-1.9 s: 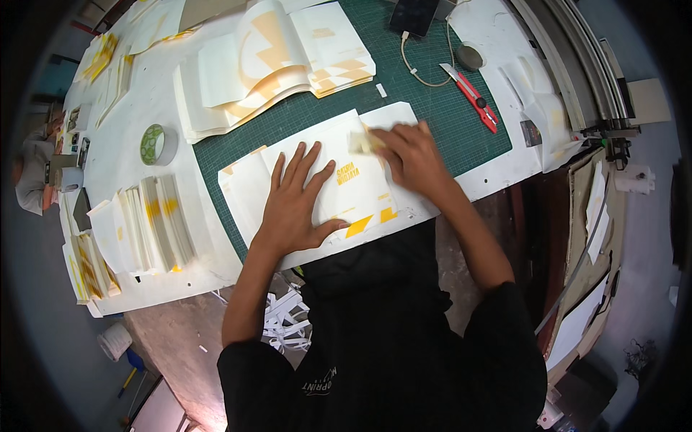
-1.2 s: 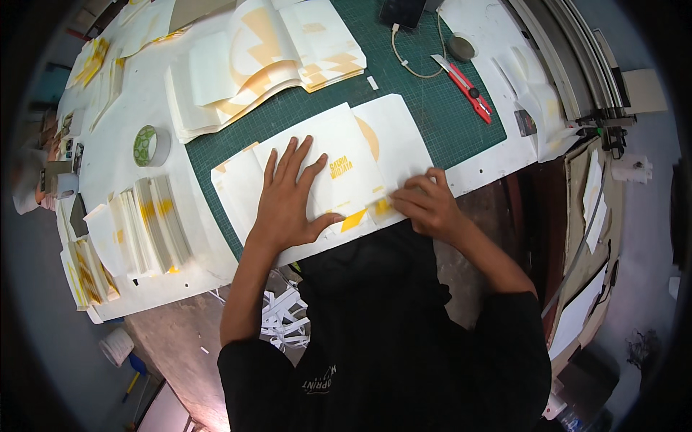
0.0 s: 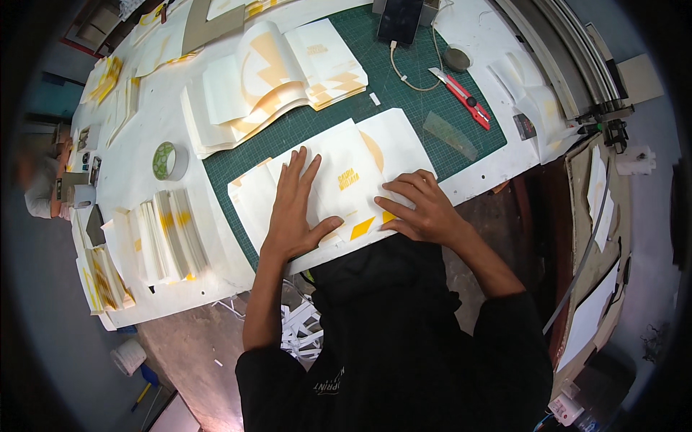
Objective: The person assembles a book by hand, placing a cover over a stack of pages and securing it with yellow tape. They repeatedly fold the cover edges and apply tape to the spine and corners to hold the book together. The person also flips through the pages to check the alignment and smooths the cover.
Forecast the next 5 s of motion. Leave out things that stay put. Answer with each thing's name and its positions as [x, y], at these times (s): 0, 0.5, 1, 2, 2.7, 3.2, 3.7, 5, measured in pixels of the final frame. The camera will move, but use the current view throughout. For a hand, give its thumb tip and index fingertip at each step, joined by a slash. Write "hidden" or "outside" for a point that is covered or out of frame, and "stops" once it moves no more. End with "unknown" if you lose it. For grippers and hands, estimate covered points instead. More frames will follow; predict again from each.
white and yellow printed sheet: [339, 184] [356, 179] [361, 178] [453, 76] [271, 41] [272, 79] stops
white and yellow printed sheet: [249, 201] [249, 201] [249, 201] [249, 201] [249, 201] [249, 201] [249, 201] [338, 184]
left hand: [340, 221]/[316, 155] [344, 207]/[299, 150] [381, 197]/[378, 158] [311, 73]/[305, 51] [298, 109]/[287, 80] [309, 104]/[295, 73] [307, 121]/[295, 88] [348, 186]/[338, 157]
right hand: [387, 226]/[378, 203] [413, 195]/[417, 190] [413, 194]/[418, 191] [551, 112]/[545, 96] [329, 37]/[328, 48] [319, 84]/[330, 79] [380, 135]/[381, 105] [380, 142]/[391, 108]

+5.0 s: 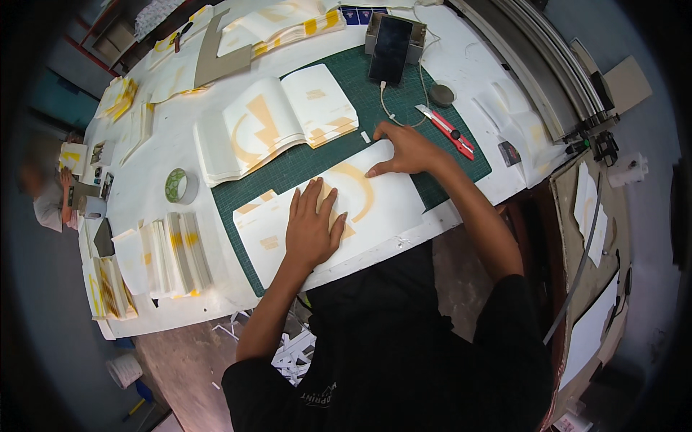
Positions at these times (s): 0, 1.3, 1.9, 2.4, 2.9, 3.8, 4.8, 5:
white and yellow printed sheet: [330, 214] [330, 213] [328, 213] [332, 212] [331, 212] [317, 224] [322, 223] [323, 223]
left hand: [342, 217]/[333, 190] [341, 216]/[332, 191] [341, 217]/[332, 192] [343, 217]/[334, 192] [340, 216]/[332, 191] [337, 223]/[336, 213] [350, 229]/[344, 210] [350, 228]/[342, 211]
right hand: [371, 176]/[382, 144] [392, 208]/[420, 204] [383, 206]/[415, 196] [396, 209]/[411, 199] [407, 211]/[411, 215] [381, 235]/[381, 225] [385, 232]/[381, 217] [385, 232]/[379, 216]

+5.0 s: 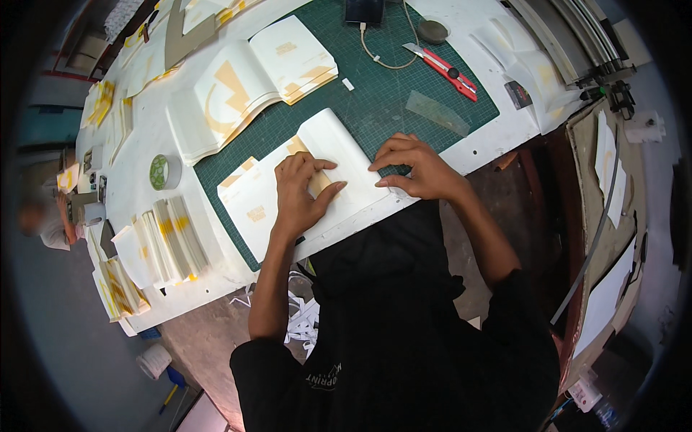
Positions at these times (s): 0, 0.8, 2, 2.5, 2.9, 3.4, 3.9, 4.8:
left hand: [342, 187]/[331, 169] [344, 188]/[331, 170] [349, 190]/[331, 166] [350, 184]/[331, 156] [345, 188]/[337, 152] [355, 192]/[335, 154] [356, 193]/[337, 154] [314, 175]/[300, 152]
right hand: [381, 188]/[373, 170] [382, 191]/[373, 169] [383, 190]/[376, 163] [384, 186]/[372, 158] [387, 187]/[369, 167] [385, 187]/[368, 167] [367, 150]/[351, 115] [362, 188]/[372, 148]

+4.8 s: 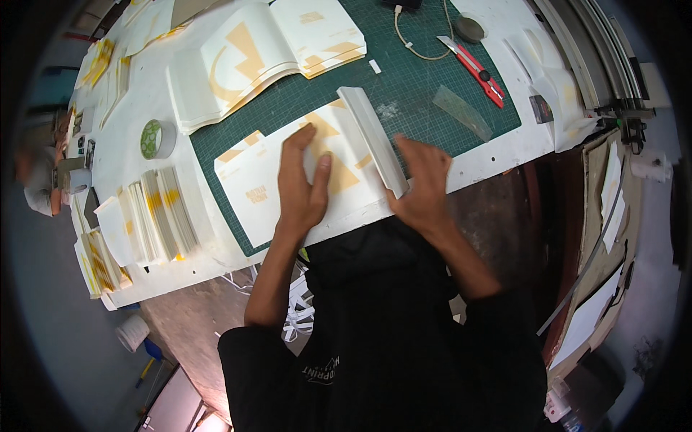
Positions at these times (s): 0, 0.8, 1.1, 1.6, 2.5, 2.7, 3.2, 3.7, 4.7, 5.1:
white and yellow printed sheet: [320, 167] [319, 166] [311, 173] [302, 174] [312, 169] [314, 168] [319, 157] [321, 151] stops
left hand: [326, 158]/[313, 131] [365, 157]/[352, 126] [305, 139]/[305, 127] [290, 144]/[294, 127] [326, 147]/[299, 117] [335, 168]/[326, 139] [350, 207]/[334, 169] [226, 199]/[219, 186] [326, 174]/[315, 155] [331, 171]/[321, 150]
right hand: [375, 178]/[394, 139] [405, 169]/[409, 153] [352, 211]/[342, 204] [325, 230]/[327, 227] [393, 187]/[385, 176] [403, 184]/[393, 169] [407, 158]/[414, 148] [417, 126]/[432, 97] [413, 126]/[422, 99] [414, 135]/[426, 114]

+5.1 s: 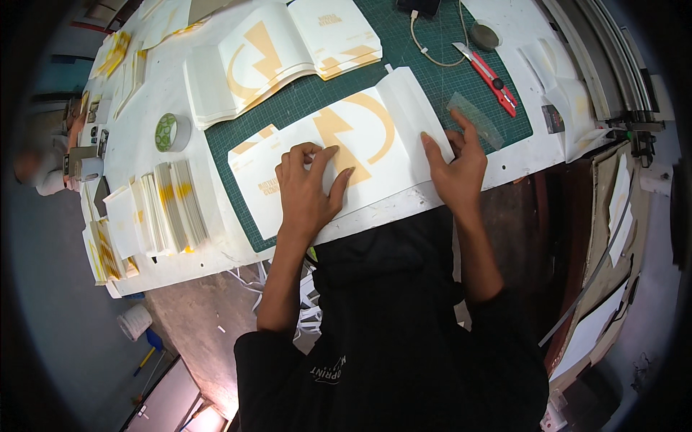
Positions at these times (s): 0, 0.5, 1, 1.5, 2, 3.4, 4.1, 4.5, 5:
clear plastic creasing strip: [477, 120] [477, 120] [477, 120] [477, 120] [477, 120] [476, 121] [363, 77] [426, 197] [468, 142]
white and yellow printed sheet: [337, 152] [326, 164] [325, 164] [326, 162] [326, 162] [325, 163] [324, 162] [326, 163] [320, 162]
left hand: [343, 173]/[334, 152] [352, 172]/[348, 136] [365, 175]/[358, 141] [375, 170]/[357, 136] [377, 169]/[358, 120] [386, 180]/[358, 120] [386, 180]/[355, 119] [388, 181]/[345, 118] [356, 154]/[331, 108]
right hand: [426, 140]/[439, 120] [367, 193]/[376, 172] [396, 164]/[388, 144] [401, 171]/[392, 146] [409, 177]/[397, 150] [467, 129]/[491, 126] [380, 87]/[374, 74] [449, 192]/[437, 189] [397, 199]/[379, 174]

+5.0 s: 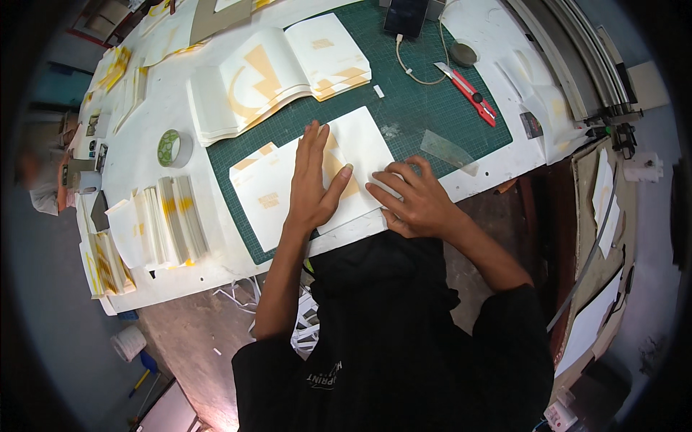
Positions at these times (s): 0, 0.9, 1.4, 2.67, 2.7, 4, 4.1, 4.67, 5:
white and yellow printed sheet: [317, 177] [328, 174] [328, 171] [383, 177] [383, 177] [291, 171] [291, 171] [329, 177] [352, 166]
left hand: [349, 169]/[326, 126] [352, 169]/[333, 136] [362, 175]/[343, 143] [358, 129]/[348, 108] [356, 131]/[344, 108] [221, 164]/[221, 152] [222, 171]/[221, 161] [247, 218]/[222, 216] [347, 218]/[340, 196]
right hand: [388, 210]/[371, 187] [408, 168]/[431, 137] [406, 179]/[436, 147] [456, 145]/[446, 123] [455, 145]/[445, 123] [388, 228]/[381, 204] [386, 220]/[381, 203] [402, 175]/[401, 168] [409, 156]/[407, 147]

